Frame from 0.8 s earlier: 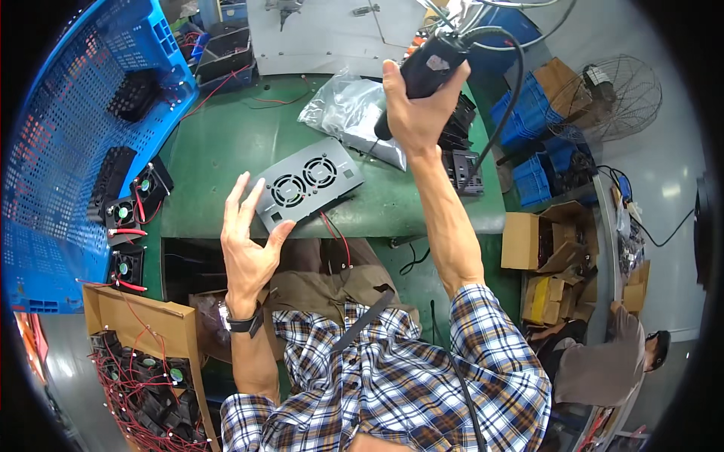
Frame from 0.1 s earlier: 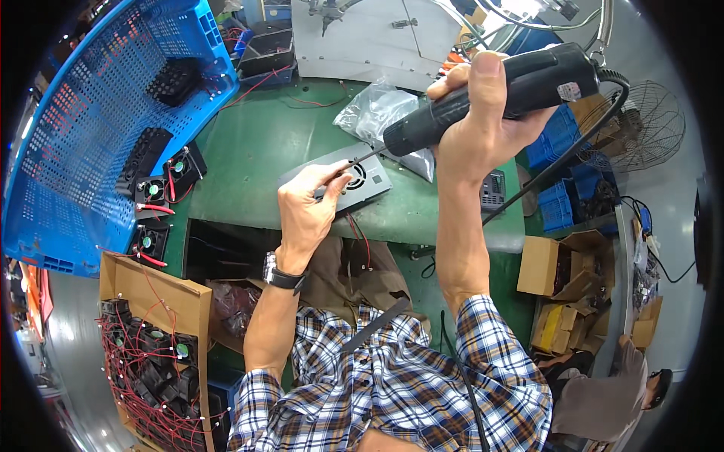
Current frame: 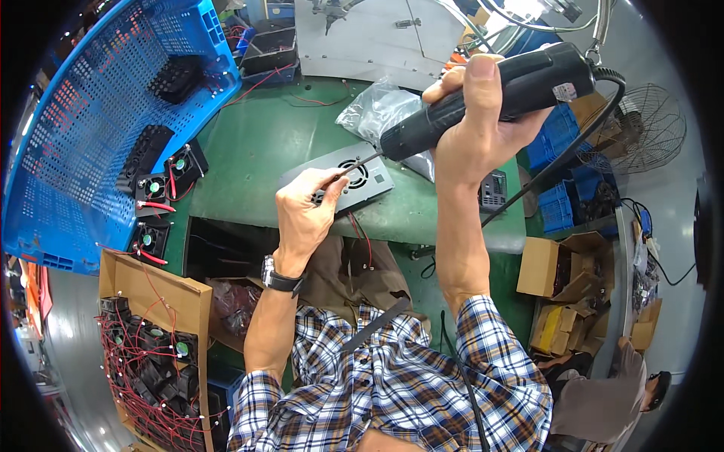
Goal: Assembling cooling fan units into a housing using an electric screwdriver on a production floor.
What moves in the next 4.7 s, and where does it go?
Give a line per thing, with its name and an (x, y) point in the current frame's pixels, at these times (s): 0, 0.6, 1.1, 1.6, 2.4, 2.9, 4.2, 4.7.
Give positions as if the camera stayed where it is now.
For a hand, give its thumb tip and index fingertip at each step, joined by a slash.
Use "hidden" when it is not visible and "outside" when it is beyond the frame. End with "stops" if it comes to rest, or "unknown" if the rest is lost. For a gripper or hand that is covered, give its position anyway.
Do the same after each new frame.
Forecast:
black electric screwdriver: (486, 99) (459, 101) (408, 92) (370, 96) (494, 105) (462, 105) (456, 107) (451, 110)
dark gray housing with two fan grilles: (338, 182) (338, 182) (341, 183) (341, 183) (163, 89) (156, 81) (161, 76) (169, 73)
left hand: (345, 182)/(339, 167) (338, 192)/(333, 184) (348, 219)/(317, 161) (348, 213)/(317, 160) (183, 113)/(156, 107) (171, 72)/(156, 88) (136, 81)/(139, 94) (196, 90)/(162, 90)
right hand: (478, 59)/(510, 56) (436, 61)/(479, 53) (362, 77)/(416, 51) (319, 100)/(358, 58) (490, 73)/(517, 59) (447, 87)/(469, 73) (442, 92)/(474, 67) (444, 89)/(467, 66)

